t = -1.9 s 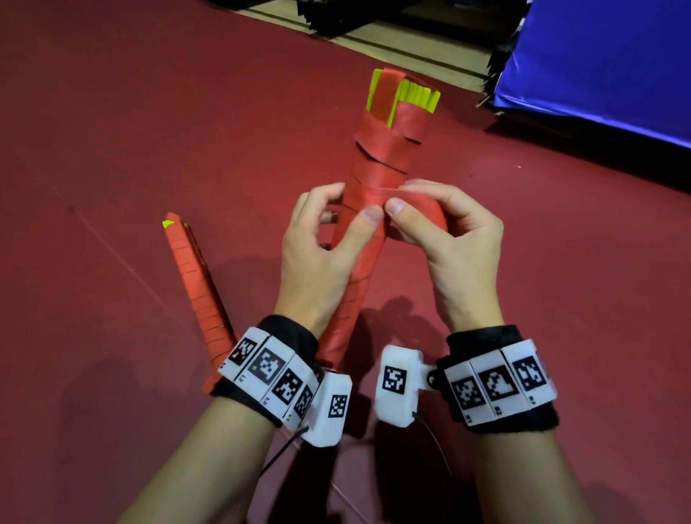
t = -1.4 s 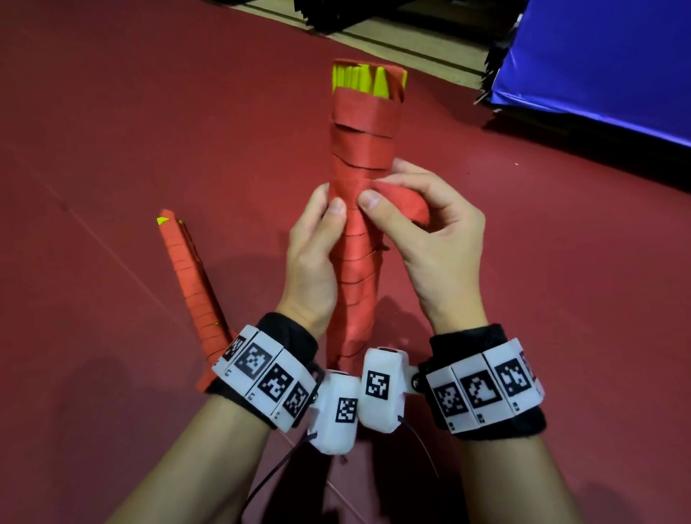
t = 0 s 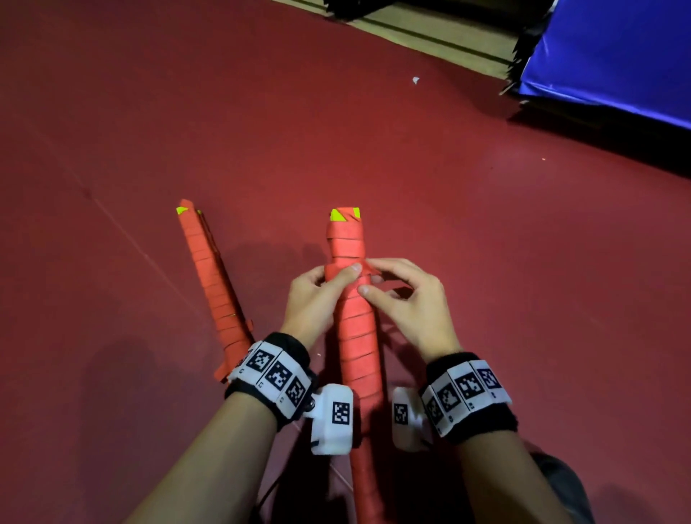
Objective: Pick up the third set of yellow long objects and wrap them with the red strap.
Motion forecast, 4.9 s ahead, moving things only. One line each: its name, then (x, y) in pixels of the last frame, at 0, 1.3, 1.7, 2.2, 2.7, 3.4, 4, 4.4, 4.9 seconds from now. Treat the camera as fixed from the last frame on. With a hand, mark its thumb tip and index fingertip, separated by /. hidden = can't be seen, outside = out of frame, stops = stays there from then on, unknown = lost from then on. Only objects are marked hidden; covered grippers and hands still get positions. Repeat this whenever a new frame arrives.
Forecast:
bundle of yellow strips wrapped in red strap: (362, 362) (353, 382) (354, 384) (357, 382) (353, 384) (358, 382) (355, 384) (353, 385) (360, 387)
left hand: (358, 268)/(360, 272) (344, 299)/(338, 299) (346, 301)/(335, 296) (356, 301)/(344, 297) (344, 304)/(333, 302) (348, 298)/(339, 298) (345, 284)/(357, 302) (344, 279)/(339, 302) (356, 300)/(359, 304)
right hand: (363, 289)/(365, 263) (350, 319)/(356, 315) (359, 333)/(353, 317) (358, 316)/(351, 308) (352, 320)/(357, 322) (359, 317)/(361, 316) (348, 316)/(363, 326) (361, 330)/(374, 329) (364, 322)/(372, 327)

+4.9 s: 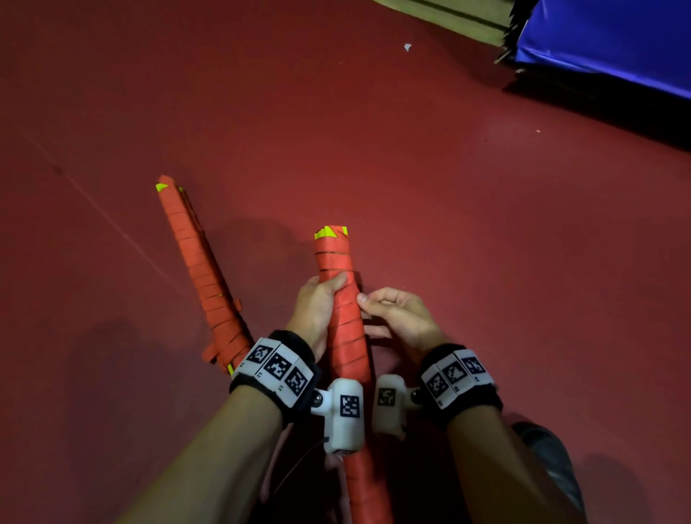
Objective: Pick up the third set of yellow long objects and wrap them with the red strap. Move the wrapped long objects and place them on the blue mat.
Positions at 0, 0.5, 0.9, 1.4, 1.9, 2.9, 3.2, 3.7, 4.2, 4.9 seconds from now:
bundle of yellow strips wrapped in red strap: (352, 364) (359, 368) (365, 368) (358, 369) (361, 337) (379, 313) (379, 313) (379, 313) (379, 313) (381, 337)
thicker bundle of yellow strips wrapped in red strap: (201, 267) (201, 267) (201, 267) (201, 267) (203, 267) (280, 310) (286, 309) (285, 341) (349, 293) (378, 305)
left hand: (346, 277)/(349, 281) (353, 277)/(343, 280) (361, 281)/(356, 284) (337, 289)/(337, 290) (253, 312)/(194, 304) (262, 324)/(258, 280) (292, 340)/(310, 302) (282, 371)/(302, 334) (328, 295)/(350, 282) (359, 310)/(370, 297)
right hand: (355, 299)/(363, 304) (363, 297)/(369, 302) (376, 295)/(376, 299) (330, 344)/(349, 329) (340, 325)/(373, 290) (287, 385)/(313, 341) (329, 376)/(325, 334) (335, 399)/(342, 355) (386, 354)/(392, 321) (401, 354)/(407, 327)

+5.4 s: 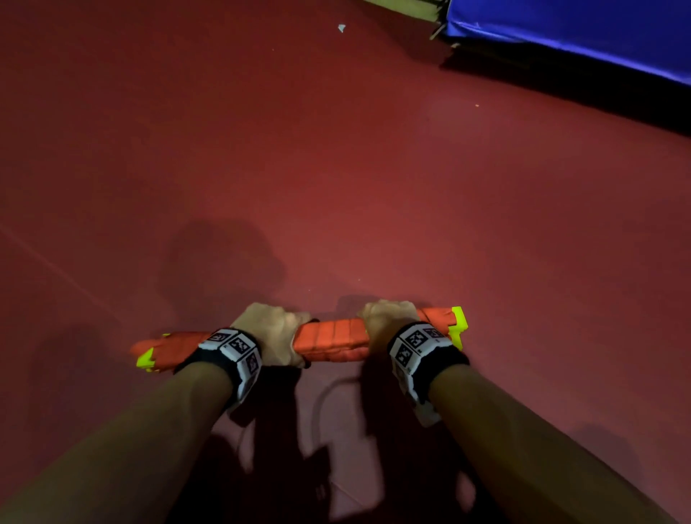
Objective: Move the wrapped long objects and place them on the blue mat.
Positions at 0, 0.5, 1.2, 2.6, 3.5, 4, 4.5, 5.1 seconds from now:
bundle of yellow strips wrapped in red strap: (329, 357) (311, 365) (304, 363) (306, 360) (206, 121) outside outside outside
thicker bundle of yellow strips wrapped in red strap: (308, 338) (312, 337) (308, 336) (303, 334) (230, 95) outside outside outside
left hand: (306, 365)/(306, 331) (276, 359)/(277, 328) (270, 360)/(271, 322) (299, 351)/(284, 312) (218, 161)/(191, 117) (223, 63)/(180, 8) (305, 18)/outside outside
right hand: (365, 343)/(359, 323) (386, 346)/(380, 328) (342, 358)/(349, 325) (316, 361)/(317, 294) (283, 172)/(282, 121) (302, 99)/(295, 41) (378, 43)/outside outside

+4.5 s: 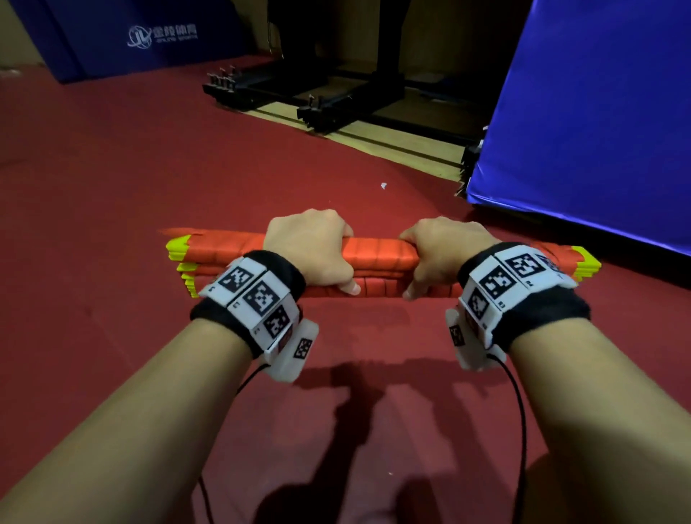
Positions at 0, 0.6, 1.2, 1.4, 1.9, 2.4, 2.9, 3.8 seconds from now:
bundle of yellow strips wrapped in red strap: (373, 288) (351, 234) (449, 19) outside hidden hidden hidden hidden
thicker bundle of yellow strips wrapped in red strap: (376, 255) (349, 210) outside outside hidden hidden hidden hidden
left hand: (362, 286)/(342, 258) (335, 233)/(316, 210) (418, 3)/outside outside unknown
right hand: (405, 299)/(401, 264) (373, 230)/(368, 206) (501, 14)/outside outside unknown

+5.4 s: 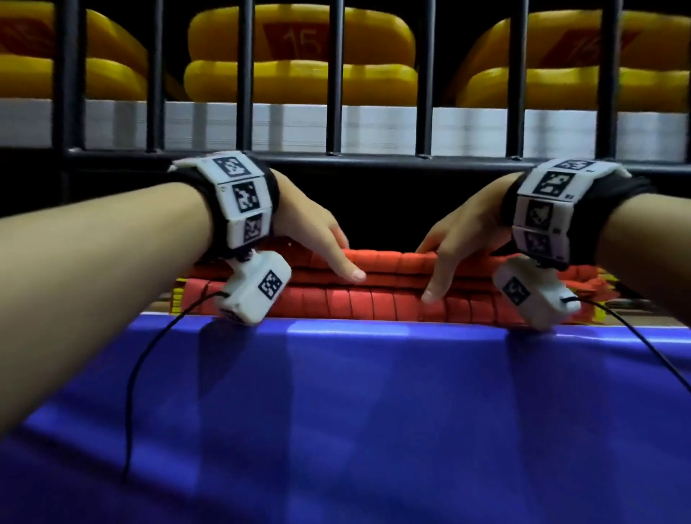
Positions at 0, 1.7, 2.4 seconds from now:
left hand: (355, 284)/(342, 277) (286, 305)/(311, 280) (358, 256)/(339, 221)
right hand: (434, 309)/(421, 299) (480, 311)/(450, 296) (445, 288)/(461, 265)

